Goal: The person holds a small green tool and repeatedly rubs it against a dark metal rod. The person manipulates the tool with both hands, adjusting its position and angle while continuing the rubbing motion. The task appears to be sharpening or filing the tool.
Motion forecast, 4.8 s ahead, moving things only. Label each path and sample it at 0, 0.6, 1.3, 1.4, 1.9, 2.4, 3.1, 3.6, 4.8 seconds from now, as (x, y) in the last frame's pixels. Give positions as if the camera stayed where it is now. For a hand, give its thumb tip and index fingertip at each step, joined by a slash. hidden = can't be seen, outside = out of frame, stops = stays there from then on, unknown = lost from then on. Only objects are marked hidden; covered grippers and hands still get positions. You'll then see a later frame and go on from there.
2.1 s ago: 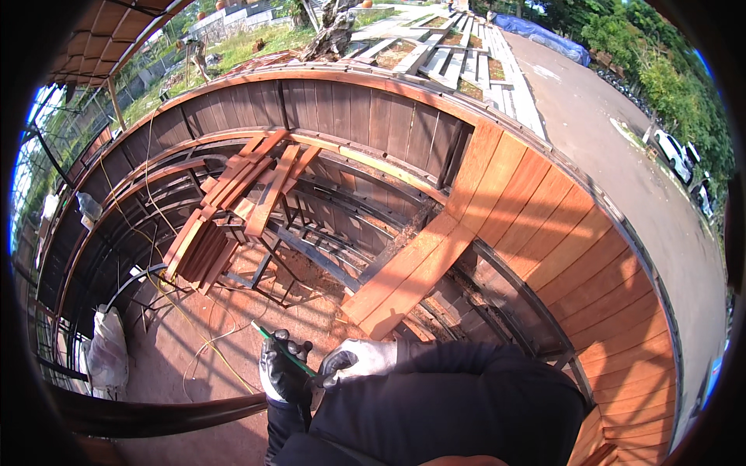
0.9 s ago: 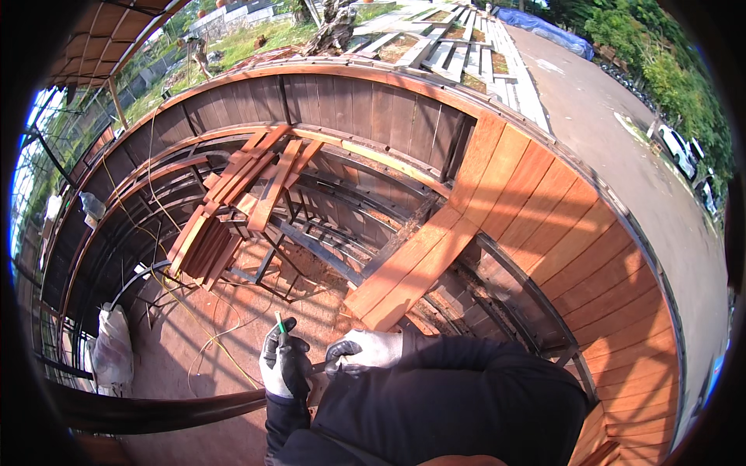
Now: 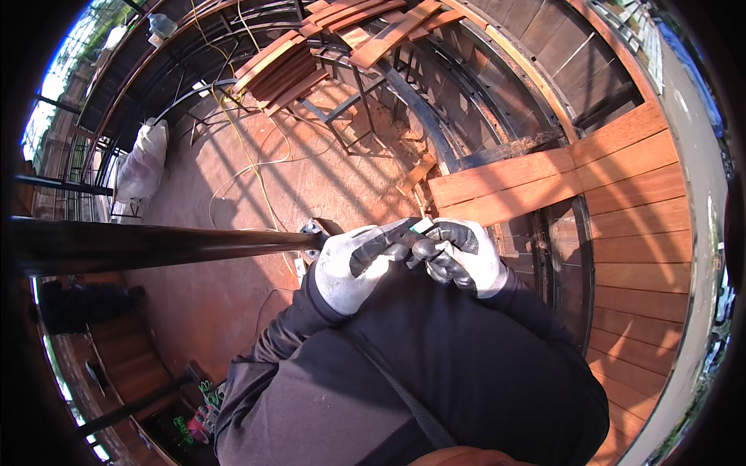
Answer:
green carpenter pencil: (413, 232) (395, 214) (396, 230) (359, 228) (401, 213) (402, 234) (402, 214) (367, 231) (334, 219)
flat dark metal blade: (407, 238) (460, 191) (459, 176) (578, 141) (402, 221) (412, 228) (403, 219) (581, 130) (422, 167)
left hand: (390, 258)/(405, 223) (384, 230)/(399, 214) (382, 245)/(394, 224) (351, 238)/(368, 221) (387, 232)/(402, 206) (387, 247)/(402, 221) (379, 243)/(395, 219) (361, 242)/(374, 223) (317, 187)/(342, 178)
right hand: (430, 241)/(419, 246) (486, 195)/(465, 203) (475, 195)/(464, 199) (568, 160)/(552, 161) (429, 219)/(414, 228) (436, 221)/(426, 232) (431, 218)/(415, 224) (592, 151)/(570, 153) (446, 180)/(427, 175)

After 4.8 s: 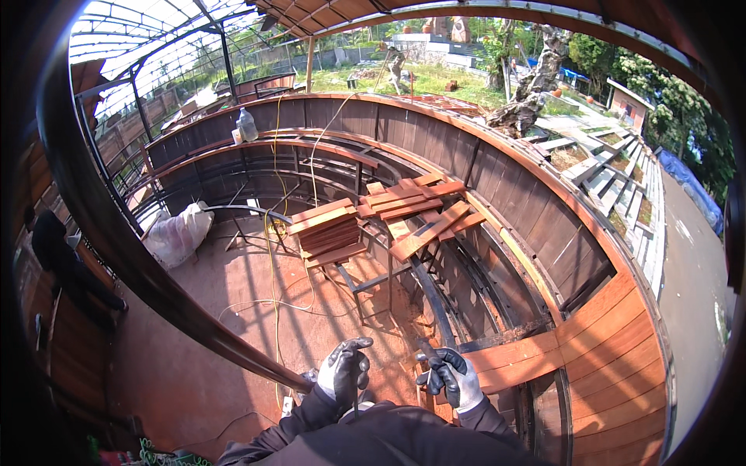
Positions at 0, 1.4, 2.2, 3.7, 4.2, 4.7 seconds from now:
green carpenter pencil: (356, 373) (413, 365) (421, 373) (420, 368) (419, 375) (386, 363)
flat dark metal blade: (428, 351) (421, 376) (424, 381) (415, 374) (418, 380) (500, 340)
left hand: (351, 347)/(368, 347) (403, 378)/(422, 350) (408, 394)/(425, 368) (402, 380)/(417, 373) (399, 389)/(414, 372) (379, 367)/(389, 362)
right hand: (443, 361)/(431, 356) (440, 381)/(429, 378) (440, 383)/(429, 389) (434, 374)/(418, 377) (433, 384)/(424, 380) (510, 353)/(493, 357)

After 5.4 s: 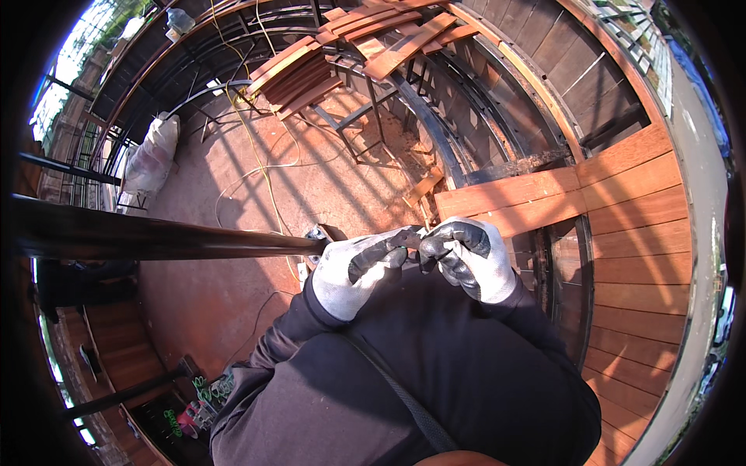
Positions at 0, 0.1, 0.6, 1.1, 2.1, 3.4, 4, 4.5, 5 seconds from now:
green carpenter pencil: (414, 235) (420, 238) (410, 224) (389, 237) (394, 248) (402, 243) (349, 247) (371, 231) (409, 223)
flat dark metal blade: (415, 241) (421, 244) (409, 235) (527, 171) (484, 210) (391, 253) (617, 171) (500, 178) (443, 220)
left hand: (398, 259)/(410, 237) (391, 258)/(405, 232) (392, 248)/(400, 221) (377, 246)/(394, 232) (386, 258)/(395, 252) (385, 258)/(389, 248) (346, 256)/(356, 256) (375, 243)/(389, 231) (405, 241)/(415, 218)
right hand: (438, 246)/(427, 244) (456, 231)/(448, 231) (435, 246)/(422, 235) (546, 199)/(522, 191) (510, 224)/(489, 227) (419, 263)/(406, 251) (624, 192)/(602, 185) (514, 194)/(493, 192) (475, 236)/(452, 231)

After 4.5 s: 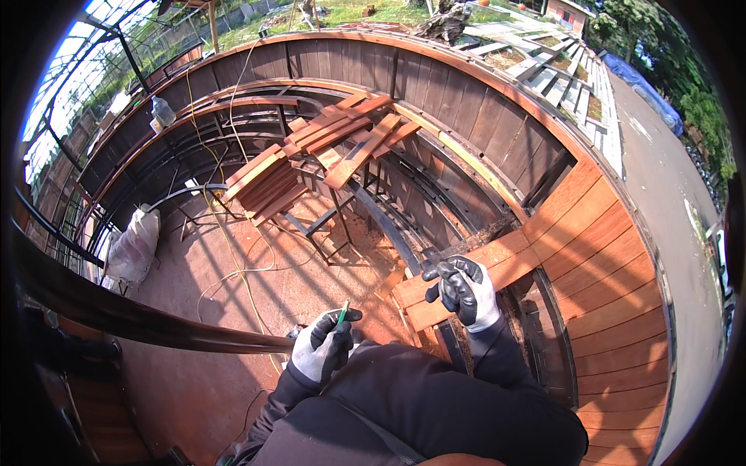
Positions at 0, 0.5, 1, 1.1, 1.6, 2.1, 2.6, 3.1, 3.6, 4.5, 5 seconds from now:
green carpenter pencil: (340, 319) (369, 309) (384, 312) (384, 312) (372, 324) (360, 308) (369, 314) (352, 329) (356, 308) (373, 305) (359, 311)
flat dark metal blade: (437, 260) (392, 301) (374, 319) (378, 319) (402, 297) (396, 291) (362, 322) (439, 246) (381, 297) (367, 315) (448, 256)
left hand: (344, 328)/(355, 318) (367, 323)/(374, 304) (369, 337)/(376, 307) (372, 336)/(379, 308) (366, 342)/(373, 315) (352, 314)/(368, 307) (353, 337)/(365, 320) (347, 346)/(353, 322) (351, 317)/(366, 307) (362, 329)/(371, 309) (354, 320)/(366, 308)
right hand: (449, 270)/(435, 273) (417, 309)/(401, 309) (396, 310)/(386, 321) (401, 311)/(391, 319) (427, 302)/(418, 301) (417, 296)/(405, 305) (381, 321)/(366, 322) (456, 260)/(440, 267) (408, 303)/(394, 302) (391, 311)/(379, 316) (470, 263)/(455, 273)

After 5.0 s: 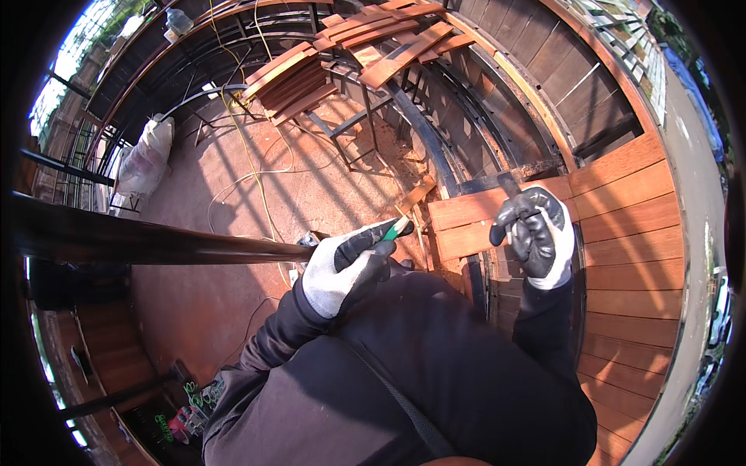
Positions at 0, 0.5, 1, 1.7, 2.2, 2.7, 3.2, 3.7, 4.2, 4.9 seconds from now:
green carpenter pencil: (390, 234) (410, 235) (402, 237) (400, 245) (394, 248) (401, 241) (372, 265) (396, 241) (398, 248) (379, 250)
flat dark metal blade: (511, 188) (407, 242) (395, 249) (390, 255) (410, 230) (392, 252) (524, 175) (391, 252) (391, 260) (588, 176)
left hand: (384, 245)/(398, 230) (385, 265)/(401, 243) (386, 260)/(401, 238) (381, 273)/(396, 237) (377, 269)/(391, 239) (378, 269)/(394, 243) (365, 278)/(376, 258) (374, 260)/(393, 250) (372, 270)/(391, 249) (367, 254)/(388, 250)
right hand: (536, 203)/(512, 210) (435, 238)/(422, 245) (424, 244)/(406, 245) (417, 259)/(400, 257) (447, 242)/(431, 243) (419, 249)/(403, 257) (520, 190)/(505, 186) (415, 255)/(400, 256) (419, 254)/(405, 255) (596, 194)/(572, 194)

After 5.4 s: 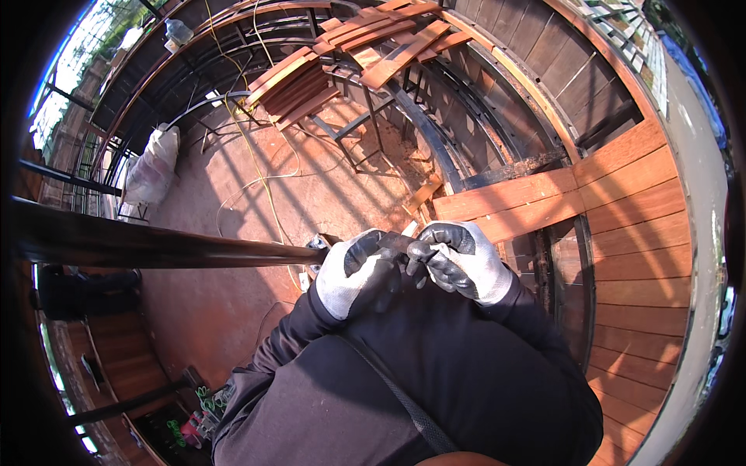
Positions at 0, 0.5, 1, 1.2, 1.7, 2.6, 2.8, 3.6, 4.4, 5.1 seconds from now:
green carpenter pencil: (406, 233) (408, 234) (399, 234) (404, 231) (391, 223) (378, 207) (391, 207) (418, 227) (399, 226) (389, 246)
flat dark metal blade: (400, 243) (402, 245) (451, 203) (415, 238) (421, 222) (430, 214) (445, 195) (413, 237) (469, 204) (548, 160)
left hand: (387, 256)/(403, 252) (388, 261)/(397, 249) (391, 253)/(406, 221) (391, 251)/(407, 225) (389, 231)/(403, 210) (370, 216)/(391, 208) (390, 218)/(398, 199) (399, 253)/(413, 234) (393, 245)/(403, 220) (383, 261)/(394, 234)
right hand: (427, 250)/(415, 245) (437, 233)/(422, 243) (476, 219)/(460, 220) (436, 239)/(423, 245) (443, 229)/(428, 231) (453, 227)/(437, 225) (470, 211)/(449, 216) (436, 236)/(424, 245) (504, 221)/(479, 218) (562, 177)/(541, 174)

